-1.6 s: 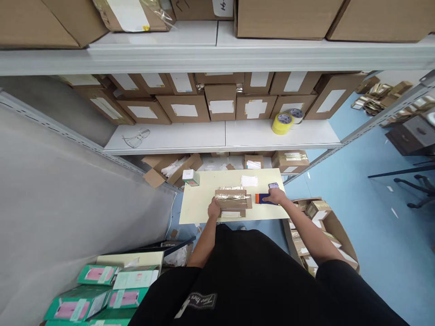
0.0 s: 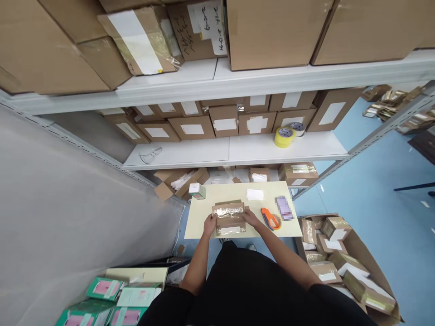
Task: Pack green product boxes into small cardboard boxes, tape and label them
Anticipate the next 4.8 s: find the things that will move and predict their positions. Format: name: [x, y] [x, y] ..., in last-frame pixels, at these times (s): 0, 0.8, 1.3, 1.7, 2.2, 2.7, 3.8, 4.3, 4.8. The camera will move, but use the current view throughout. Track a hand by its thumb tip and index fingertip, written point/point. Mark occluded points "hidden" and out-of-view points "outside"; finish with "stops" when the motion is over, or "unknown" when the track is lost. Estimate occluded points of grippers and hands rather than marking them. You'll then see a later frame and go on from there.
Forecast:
small cardboard box: [229, 218] [228, 211] [230, 204] [231, 205] [233, 213] [234, 213] [235, 221] [223, 247] outside
right hand: [241, 212]/[239, 210] [239, 218]/[240, 210] [243, 218]/[243, 203] [246, 220]/[245, 205] [241, 214]/[237, 207] [240, 228]/[239, 208] [241, 230]/[238, 216] [231, 236]/[224, 229] outside

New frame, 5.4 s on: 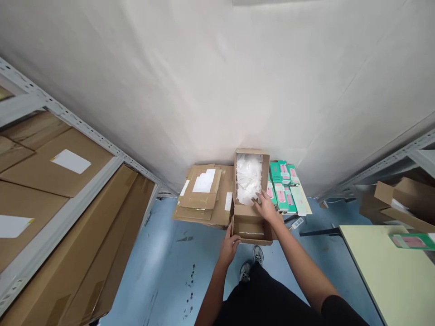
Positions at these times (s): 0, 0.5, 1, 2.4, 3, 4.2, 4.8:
small cardboard box: [251, 227] [249, 216] [242, 217] [413, 318] outside outside outside
green and white product box: [412, 241] [412, 241] [412, 241] [412, 241] [412, 241] [401, 225] [424, 231]
white padding sheets: hidden hidden [232, 182] outside outside outside outside
left hand: [238, 241]/[241, 240] [237, 232]/[240, 230] [233, 229]/[235, 228] [354, 287]/[358, 290] [392, 276]/[398, 282] [426, 224]/[422, 215] [433, 209]/[428, 205]
right hand: [256, 202]/[255, 194] [240, 185]/[237, 173] [243, 181]/[240, 180] outside outside outside/[424, 225] outside

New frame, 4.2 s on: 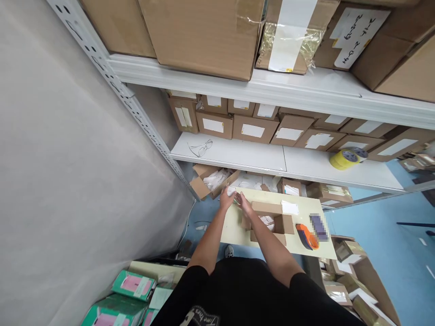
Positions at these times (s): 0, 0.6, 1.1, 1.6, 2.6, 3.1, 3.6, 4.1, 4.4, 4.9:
small cardboard box: [268, 223] [268, 223] [268, 223] [268, 225] [297, 262] [291, 317] outside outside outside outside
green and white product box: [233, 195] [239, 194] [269, 220] [266, 221] [278, 252] [272, 295] outside outside outside outside
left hand: [235, 192]/[229, 186] [226, 193]/[223, 188] [257, 215]/[257, 211] [258, 227]/[258, 218] [276, 269]/[277, 266] outside outside outside outside outside
right hand: [241, 192]/[235, 191] [254, 197]/[254, 193] [282, 221]/[280, 216] unknown

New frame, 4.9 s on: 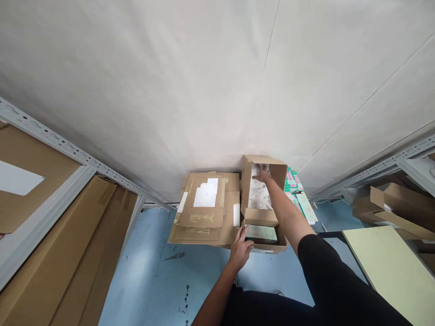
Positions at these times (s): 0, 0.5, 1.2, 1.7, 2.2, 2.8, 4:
small cardboard box: [263, 234] [261, 231] [264, 239] [262, 236] [263, 241] [262, 238] [376, 281]
green and white product box: [261, 234] [259, 231] [261, 239] [261, 236] [263, 240] [262, 238] [360, 283]
white padding sheets: hidden hidden hidden hidden [257, 178] [262, 183] [378, 286]
left hand: [250, 247]/[255, 247] [248, 244]/[253, 244] [251, 254]/[255, 255] [250, 251]/[255, 251] [252, 256]/[256, 256] [252, 253]/[257, 253] [350, 289]/[353, 291]
right hand: [252, 178]/[258, 166] [258, 205]/[258, 197] [254, 181]/[257, 174] [263, 201]/[263, 193] [255, 190]/[257, 180] [270, 196]/[265, 196] [416, 314]/[419, 294]

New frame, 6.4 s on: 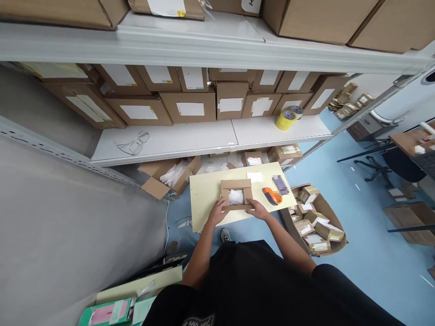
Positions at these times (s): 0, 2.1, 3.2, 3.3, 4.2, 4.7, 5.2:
small cardboard box: [236, 196] [249, 194] [256, 195] stops
orange and blue tape dispenser: [272, 197] [269, 183] [267, 200] [266, 201] [269, 196] [258, 194] [256, 194]
left hand: [227, 210]/[228, 200] [243, 190]/[235, 188] [271, 194]/[269, 195] [271, 193]/[268, 195] [240, 183]/[240, 184] [228, 195]/[229, 194] unknown
right hand: [246, 210]/[246, 200] [273, 189]/[271, 186] [273, 207]/[269, 203] [272, 207]/[269, 203] [274, 197]/[276, 198] [260, 196]/[261, 192] [259, 195]/[261, 191]

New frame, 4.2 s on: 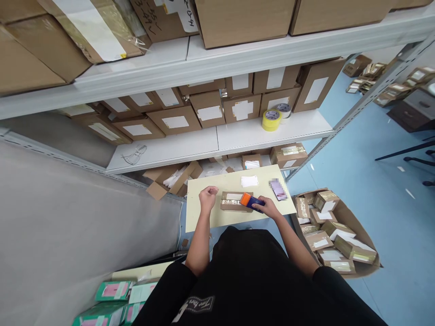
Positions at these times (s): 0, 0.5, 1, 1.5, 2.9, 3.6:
orange and blue tape dispenser: [251, 202] [243, 200] [242, 199] [241, 200] [252, 200] [232, 199]
left hand: [217, 189]/[218, 189] [214, 199]/[215, 198] unknown
right hand: [252, 204]/[258, 205] [242, 201]/[246, 198] [241, 201]/[246, 197] [243, 200]/[246, 199] [254, 198]/[260, 201] [230, 199]/[237, 197]

